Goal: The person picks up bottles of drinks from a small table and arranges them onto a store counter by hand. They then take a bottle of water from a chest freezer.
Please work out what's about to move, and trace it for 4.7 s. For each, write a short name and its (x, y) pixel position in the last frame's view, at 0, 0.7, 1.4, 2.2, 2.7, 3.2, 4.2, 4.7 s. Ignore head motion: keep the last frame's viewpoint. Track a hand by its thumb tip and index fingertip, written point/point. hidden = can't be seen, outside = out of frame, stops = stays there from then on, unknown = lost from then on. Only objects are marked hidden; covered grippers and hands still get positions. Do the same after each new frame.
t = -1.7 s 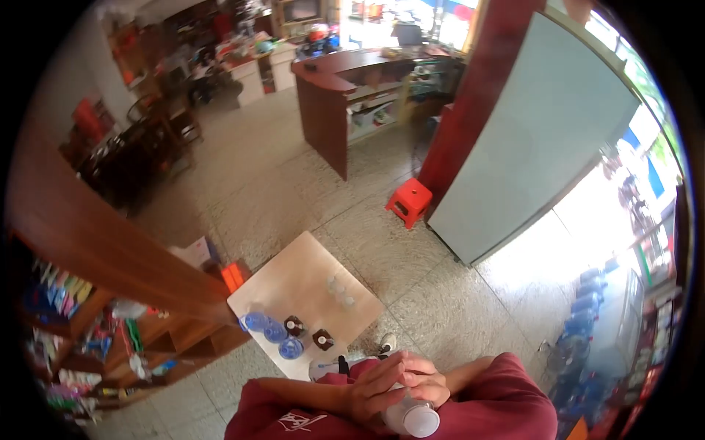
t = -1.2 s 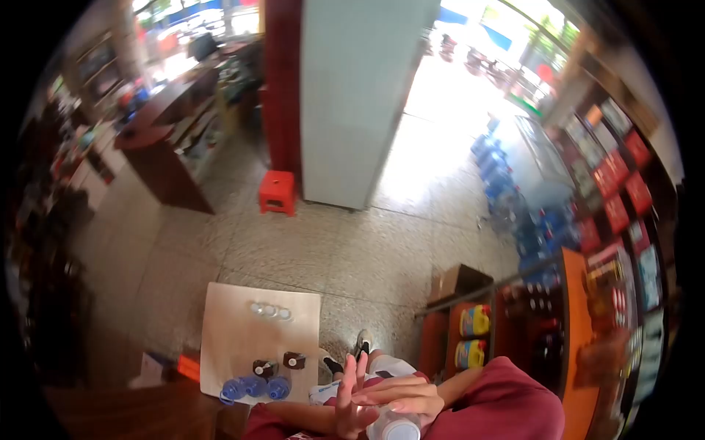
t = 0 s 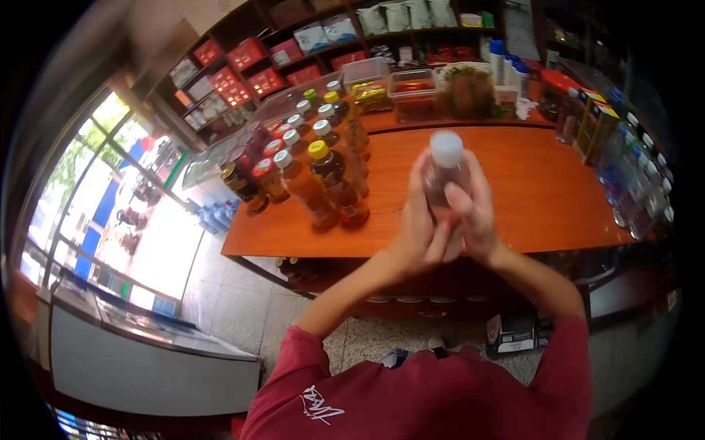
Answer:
pale drink bottle with white cap: (446, 189) (397, 110) (385, 105) (376, 107) (372, 104) stops
left hand: (447, 215)/(418, 154) (404, 126)/(376, 106) (392, 132)/(369, 113) (392, 144)/(366, 118) (389, 147)/(362, 125) (387, 148)/(363, 130) stops
right hand: (449, 189)/(440, 155) (396, 105)/(390, 101) (380, 101)/(378, 91) (376, 124)/(382, 103) (374, 128)/(383, 112) (375, 129)/(377, 113) stops

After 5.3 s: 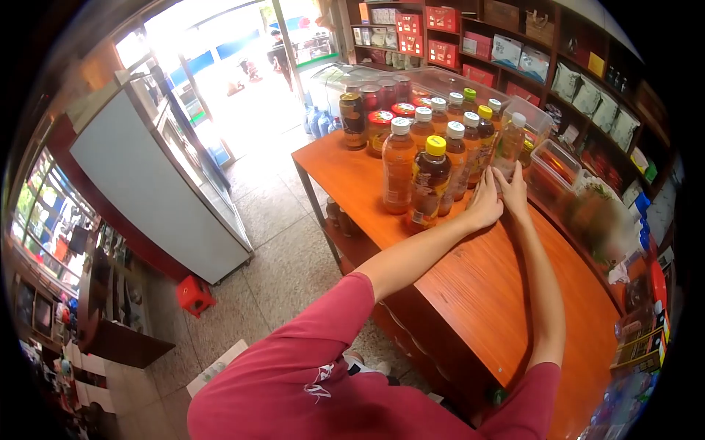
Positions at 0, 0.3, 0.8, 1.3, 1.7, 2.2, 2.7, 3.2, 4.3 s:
left hand: (498, 199)/(486, 166) (498, 201)/(486, 166) (499, 201)/(486, 165) (497, 202)/(486, 165) (506, 205)/(493, 163) (524, 209)/(530, 170) (529, 224)/(545, 193) (531, 250)/(552, 224) (530, 238)/(539, 225)
right hand: (496, 170)/(509, 159) (495, 168)/(505, 159) (510, 149)/(523, 135) (516, 137)/(527, 126) (536, 112)/(546, 94) unknown

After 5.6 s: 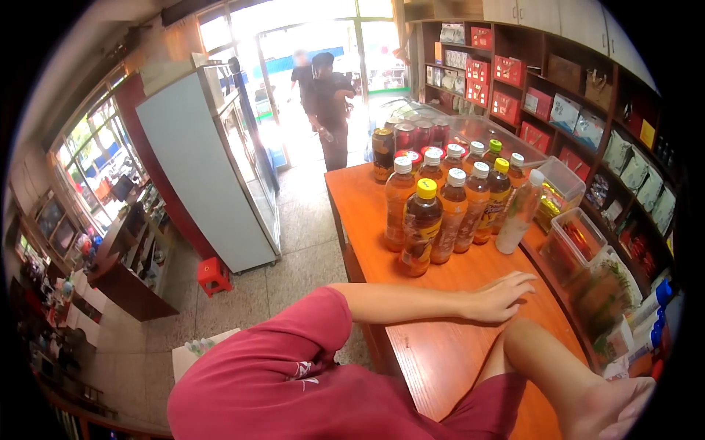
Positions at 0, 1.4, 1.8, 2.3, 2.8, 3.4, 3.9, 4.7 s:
left hand: (516, 305)/(531, 293) (469, 351)/(488, 332) (350, 347)/(360, 337) (267, 372)/(265, 369) (264, 362)/(265, 366) (241, 363)/(245, 370) (244, 374)/(247, 379) (225, 354)/(219, 358)

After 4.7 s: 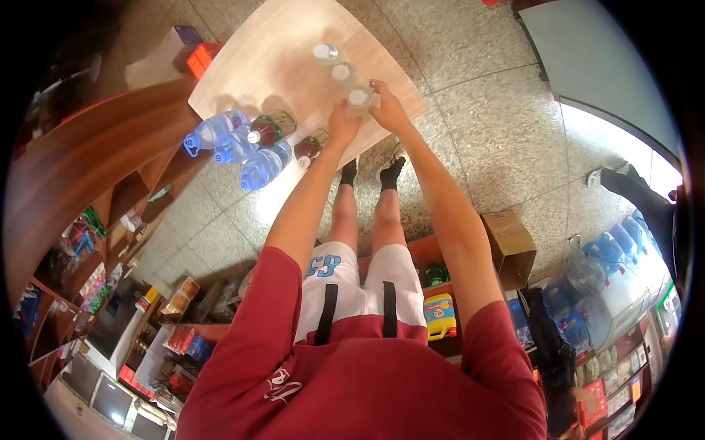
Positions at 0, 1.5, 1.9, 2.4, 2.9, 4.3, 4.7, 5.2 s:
pale drink bottle with white cap: (359, 101) (420, 288) (446, 414) outside outside outside outside outside
left hand: (359, 116)/(344, 100) (402, 272)/(429, 247) (382, 384)/(437, 369) (321, 424)/(351, 421) (338, 410)/(357, 412) outside outside outside
right hand: (369, 107)/(371, 80) (399, 364)/(451, 345) outside outside outside outside outside outside

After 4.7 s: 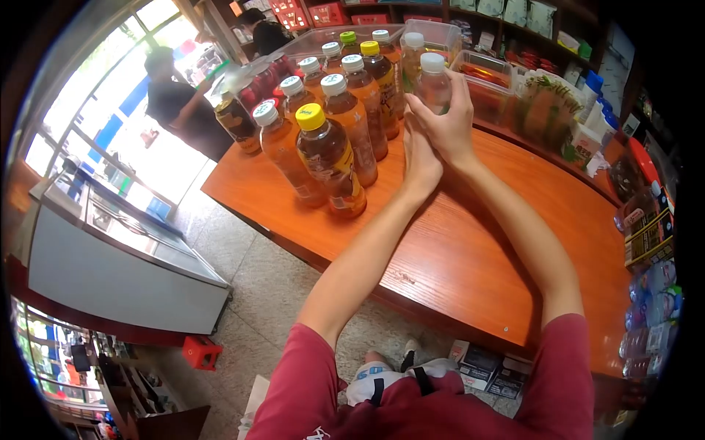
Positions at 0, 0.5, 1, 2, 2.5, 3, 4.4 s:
pale drink bottle with white cap: (432, 99) (424, 91) (421, 86) (414, 84) (412, 85) (413, 98) hidden
left hand: (448, 125)/(418, 94) (433, 122)/(404, 95) (425, 141)/(396, 104) (413, 143)/(384, 108) (420, 142)/(394, 101) (448, 228)/(446, 177) (210, 288)/(212, 289)
right hand: (411, 96)/(438, 70) (405, 98)/(442, 65) (401, 110)/(440, 87) (403, 110)/(427, 92) (405, 113)/(426, 92) (403, 113)/(434, 91) (271, 290)/(278, 293)

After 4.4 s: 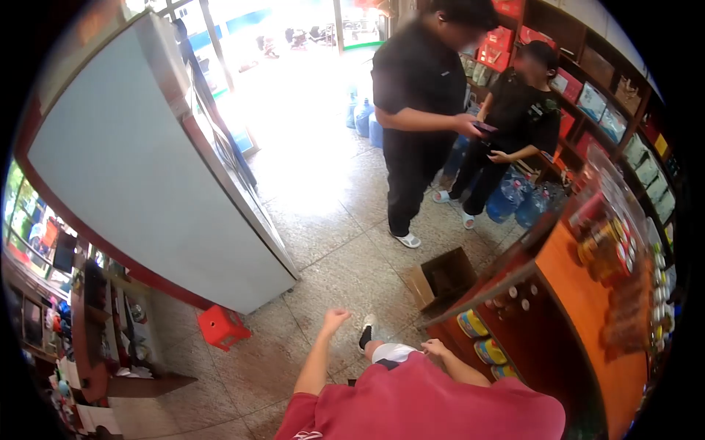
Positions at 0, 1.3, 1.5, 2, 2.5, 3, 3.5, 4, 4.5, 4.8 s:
small clear water bottle: hidden hidden (453, 72) (453, 72) (453, 72) (454, 73) (431, 65) (383, 46) (380, 36) (385, 32)
white water bottle cap: hidden hidden (456, 65) (456, 65) (456, 65) hidden hidden hidden (380, 22) (386, 10)
left hand: (350, 313)/(348, 314) (327, 142)/(324, 147) (314, 157)/(310, 163) (321, 126)/(319, 131) (352, 92)/(351, 96) (360, 104)/(357, 108) (389, 79)/(389, 81) (384, 47)/(382, 42) (379, 37)/(384, 35) (382, 30)/(386, 25)
right hand: (420, 344)/(421, 347) (373, 188)/(373, 196) (372, 166)/(371, 172) (383, 142)/(383, 147) (417, 101)/(417, 103) (453, 66)/(459, 65) (429, 59)/(432, 60) (385, 35)/(390, 37) (380, 26)/(381, 24) (388, 14)/(390, 13)

